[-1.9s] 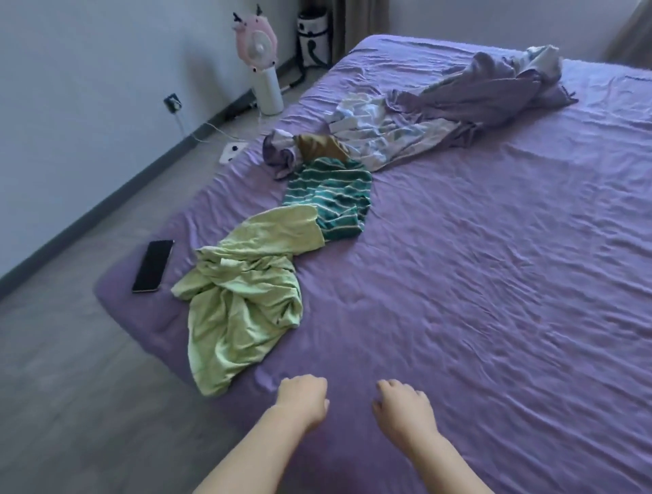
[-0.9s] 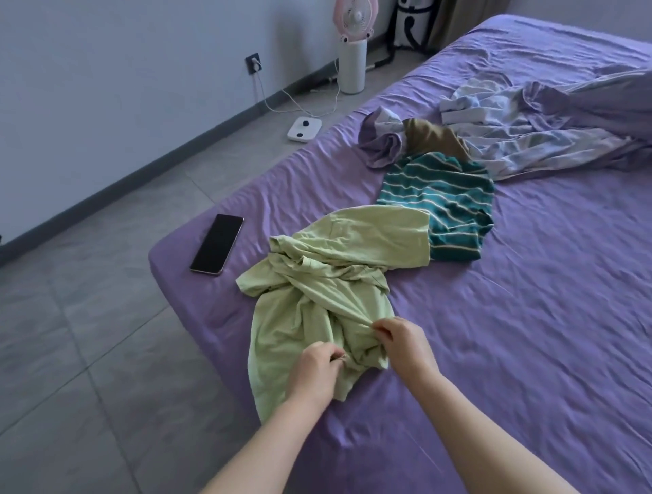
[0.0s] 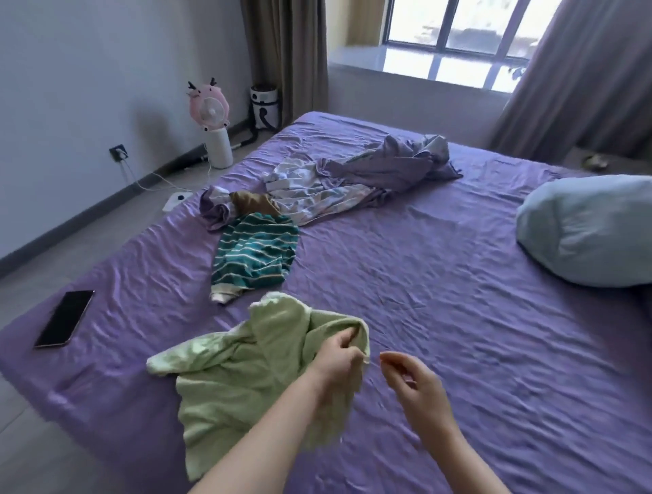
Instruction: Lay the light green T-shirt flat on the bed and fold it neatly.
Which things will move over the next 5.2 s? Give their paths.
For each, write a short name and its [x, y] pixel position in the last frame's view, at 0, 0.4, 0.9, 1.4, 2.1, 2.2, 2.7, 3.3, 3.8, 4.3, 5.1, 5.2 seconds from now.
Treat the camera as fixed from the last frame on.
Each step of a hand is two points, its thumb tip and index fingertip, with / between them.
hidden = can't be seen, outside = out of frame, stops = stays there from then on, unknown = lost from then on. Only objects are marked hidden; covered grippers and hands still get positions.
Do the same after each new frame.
light green T-shirt: [263, 372] [417, 444] outside outside outside outside outside [647, 214] [593, 218] [535, 252] [536, 408] outside
left hand: [368, 356]/[363, 328] [537, 436]/[565, 419] outside outside outside outside outside unknown
right hand: [384, 369]/[379, 359] [521, 379]/[520, 388] outside outside outside outside outside outside outside outside unknown

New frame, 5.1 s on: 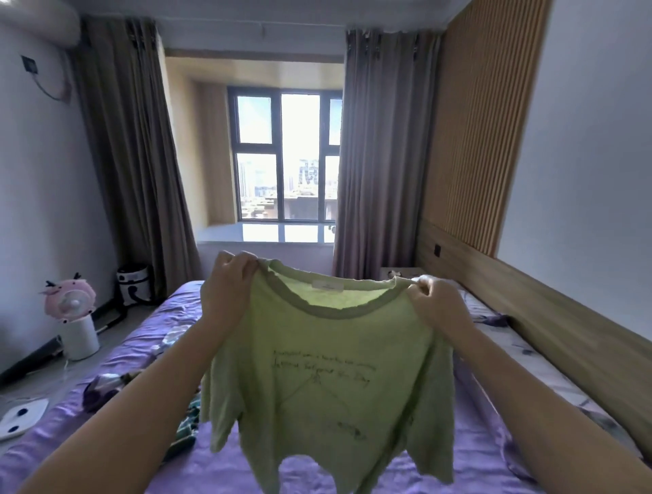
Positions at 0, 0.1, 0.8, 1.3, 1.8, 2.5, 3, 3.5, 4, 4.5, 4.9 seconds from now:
light green T-shirt: [326, 382] [335, 395] outside [323, 464] [323, 462] [327, 469] [326, 464] [330, 461] [341, 466] [352, 448] [360, 455]
left hand: [251, 260]/[254, 263] [249, 261]/[253, 266] [273, 360]/[260, 352] [278, 379]/[276, 378] [288, 403]/[287, 400] [288, 400]/[289, 399] [336, 409]/[334, 411] [339, 402]/[342, 395] [381, 428]/[370, 424] [374, 400]/[389, 402] [377, 398]/[384, 403]
right hand: [410, 283]/[409, 290] [422, 293]/[418, 296] [477, 367]/[498, 370] [375, 380]/[390, 386] [360, 392]/[367, 395] [356, 399]/[360, 400] [356, 417]/[359, 408] [359, 417]/[362, 406] [389, 440]/[385, 433] [379, 430]/[378, 422] [398, 430]/[401, 422]

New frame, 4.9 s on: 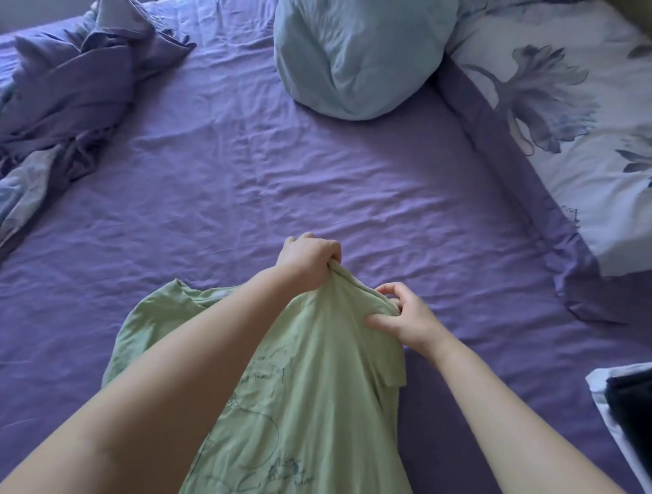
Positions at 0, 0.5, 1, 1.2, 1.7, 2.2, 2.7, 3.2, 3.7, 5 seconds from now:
light green T-shirt: [290, 397] [298, 397] [313, 398] [316, 405] [320, 400] [328, 408] [294, 369] [285, 369] [279, 373] [263, 451]
left hand: [319, 255]/[336, 257] [367, 290]/[398, 275] [394, 272]/[392, 268] [391, 269]/[394, 258] [399, 286]/[420, 288] [413, 263]/[417, 264] [464, 287]/[470, 281] [384, 274]/[382, 269] [382, 300]/[386, 288] [328, 445]/[320, 403]
right hand: [368, 319]/[373, 300] [401, 323]/[405, 290] [443, 288]/[442, 285] [462, 291]/[473, 271] [430, 328]/[439, 296] [434, 321]/[440, 318] [479, 351]/[476, 349] [457, 287]/[468, 288] [439, 331]/[441, 320] [366, 484]/[353, 431]

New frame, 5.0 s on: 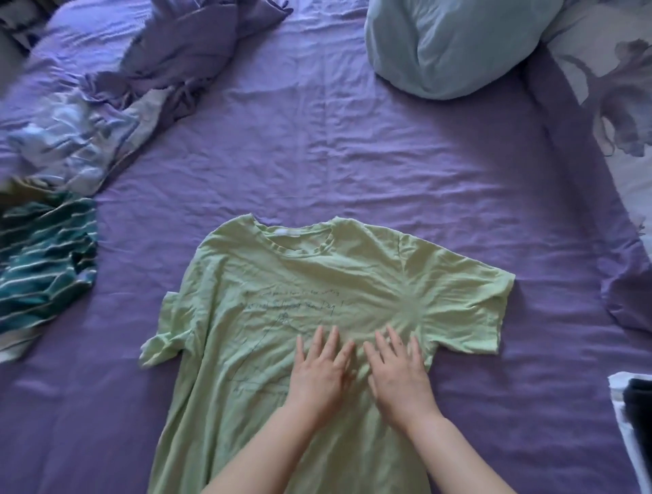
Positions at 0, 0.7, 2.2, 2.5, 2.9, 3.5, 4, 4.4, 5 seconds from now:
light green T-shirt: [301, 356] [273, 332] [231, 315] [250, 318] [292, 305] [304, 307] [298, 312] [330, 356] [330, 356]
left hand: [354, 366]/[352, 336] [180, 311]/[186, 286] [104, 317]/[102, 311] [97, 323]/[94, 323] [150, 310]/[162, 284] [143, 283]/[132, 255] [101, 296]/[107, 283] [160, 325]/[153, 291] [182, 310]/[175, 280]
right hand: [378, 407]/[375, 366] [188, 297]/[185, 278] [113, 250]/[116, 250] [118, 261]/[105, 266] [170, 254]/[173, 250] [188, 234]/[191, 234] [148, 331]/[161, 307] [175, 287]/[183, 254] [188, 322]/[200, 288]

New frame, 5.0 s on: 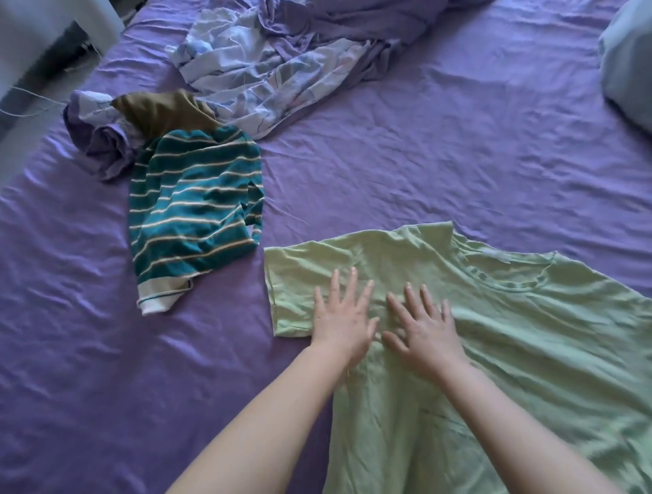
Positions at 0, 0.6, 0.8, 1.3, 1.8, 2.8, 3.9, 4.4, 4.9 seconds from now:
light green T-shirt: [479, 377] [479, 377] [479, 377] [479, 377] [435, 410] [477, 468] outside outside outside
left hand: [380, 314]/[368, 274] outside/[413, 465] outside outside outside outside outside outside outside
right hand: [381, 328]/[389, 289] [454, 490]/[451, 459] outside outside outside outside outside outside outside

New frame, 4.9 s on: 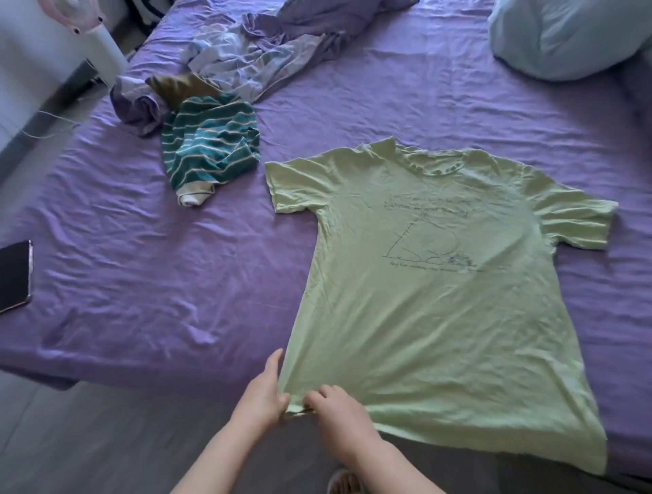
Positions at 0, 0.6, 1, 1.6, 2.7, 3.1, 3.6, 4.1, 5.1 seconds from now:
light green T-shirt: [433, 290] [420, 272] [420, 272] [420, 272] [436, 213] [421, 226] [423, 229] [423, 229] [411, 191]
left hand: [284, 394]/[280, 348] [372, 381]/[394, 346] [399, 370]/[415, 336] [506, 266]/[506, 247] [588, 220]/[574, 223] [504, 213]/[503, 220] [512, 237]/[514, 230] [421, 212]/[417, 199] [298, 153]/[294, 151]
right hand: [322, 420]/[309, 406] [423, 408]/[399, 359] [438, 387]/[429, 349] [532, 255]/[526, 236] [589, 172]/[582, 168] [505, 173]/[491, 169] [518, 222]/[511, 225] [470, 251]/[461, 231] [311, 189]/[313, 182]

